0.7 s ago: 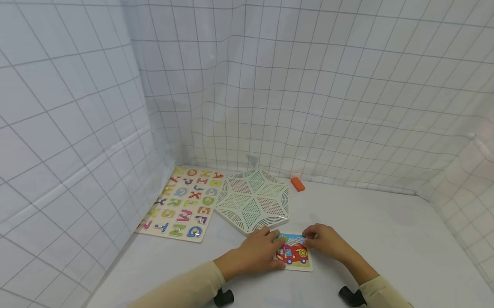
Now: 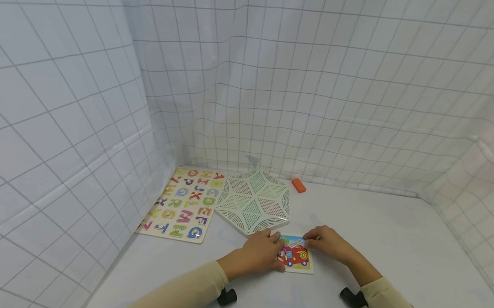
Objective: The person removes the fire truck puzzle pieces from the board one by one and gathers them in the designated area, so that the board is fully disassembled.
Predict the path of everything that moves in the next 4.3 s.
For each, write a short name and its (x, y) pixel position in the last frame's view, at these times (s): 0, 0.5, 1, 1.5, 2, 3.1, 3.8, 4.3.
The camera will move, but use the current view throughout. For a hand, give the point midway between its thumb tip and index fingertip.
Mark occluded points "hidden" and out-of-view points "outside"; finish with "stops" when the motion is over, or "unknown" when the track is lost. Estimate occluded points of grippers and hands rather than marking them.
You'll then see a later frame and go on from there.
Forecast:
blue sky puzzle piece with ladder and red tab: (302, 242) (302, 242) (302, 242) (301, 242) (301, 241) (303, 239) (331, 228) (356, 245)
right hand: (296, 241) (294, 239) (295, 237) (293, 238) (294, 238) (293, 233) (324, 224) (348, 240)

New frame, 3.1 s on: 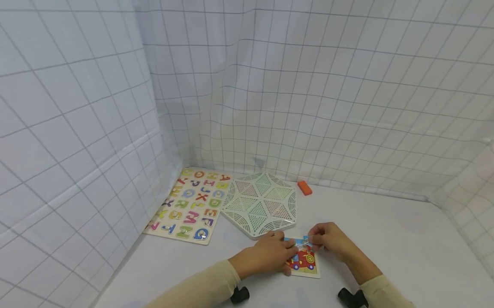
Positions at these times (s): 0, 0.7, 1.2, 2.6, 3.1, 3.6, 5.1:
blue sky puzzle piece with ladder and red tab: (310, 242) (338, 231) (364, 249) hidden (370, 254) stops
blue and green puzzle piece with ladder: (299, 243) (299, 243) (299, 243) (299, 243) (299, 243) (298, 244) (322, 232)
right hand: (300, 236) (331, 227) (356, 244) (318, 236) (295, 244) (295, 245) (319, 233)

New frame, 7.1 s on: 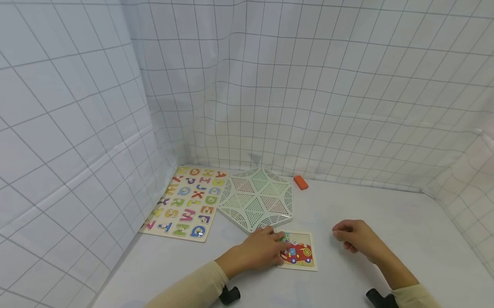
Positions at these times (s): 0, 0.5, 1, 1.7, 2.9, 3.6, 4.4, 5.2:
green tree corner puzzle piece: (286, 238) (286, 238) (286, 238) (284, 237) (284, 236) (324, 219) (327, 234) (326, 234)
right hand: (324, 233) (296, 235) (281, 237) (279, 240) (278, 235) (318, 219) (321, 234) (316, 230)

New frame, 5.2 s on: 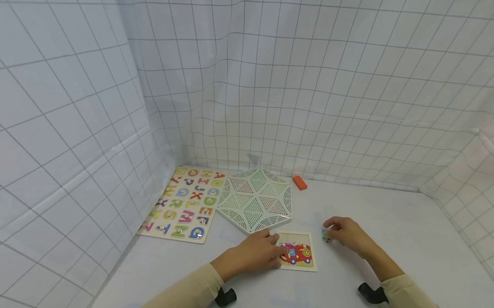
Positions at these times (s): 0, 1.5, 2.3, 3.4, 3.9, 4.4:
red puzzle piece with yellow hose reel: (306, 252) (307, 251) (306, 251) (309, 248) (349, 251) (370, 265)
left hand: (277, 259) (286, 254) stops
right hand: (316, 230) (298, 246) (300, 249) (302, 246) (343, 247) (364, 261)

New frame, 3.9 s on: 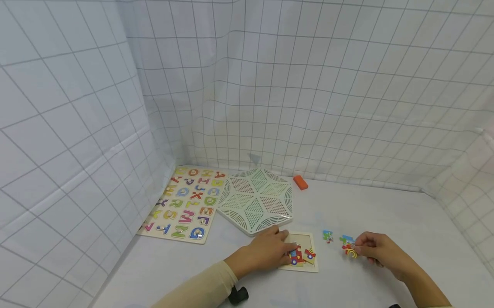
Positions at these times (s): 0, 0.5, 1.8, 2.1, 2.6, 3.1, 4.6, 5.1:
red puzzle piece with yellow hose reel: (350, 252) (372, 266) hidden (373, 266) stops
red and yellow corner puzzle piece with wheel: (310, 256) (310, 256) (310, 256) (309, 255) (311, 255) (318, 251) (380, 294) (379, 293)
right hand: (344, 248) (366, 261) (304, 248) (299, 253) (300, 256) (309, 246) (370, 284) (357, 264)

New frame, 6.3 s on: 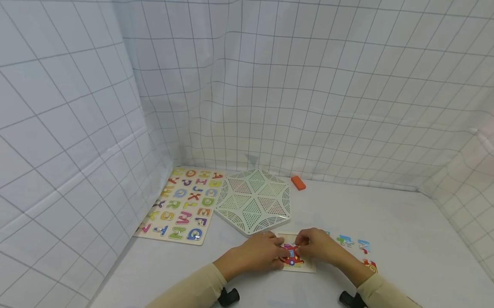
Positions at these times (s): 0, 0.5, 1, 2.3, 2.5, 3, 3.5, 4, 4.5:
red puzzle piece with blue truck window: (292, 252) (292, 249) (292, 250) (292, 252) (293, 251) (295, 246) (346, 239) (350, 259) (351, 260)
right hand: (289, 249) (288, 249) (288, 248) (288, 246) (288, 245) (290, 241) (339, 236) (343, 255) (329, 241)

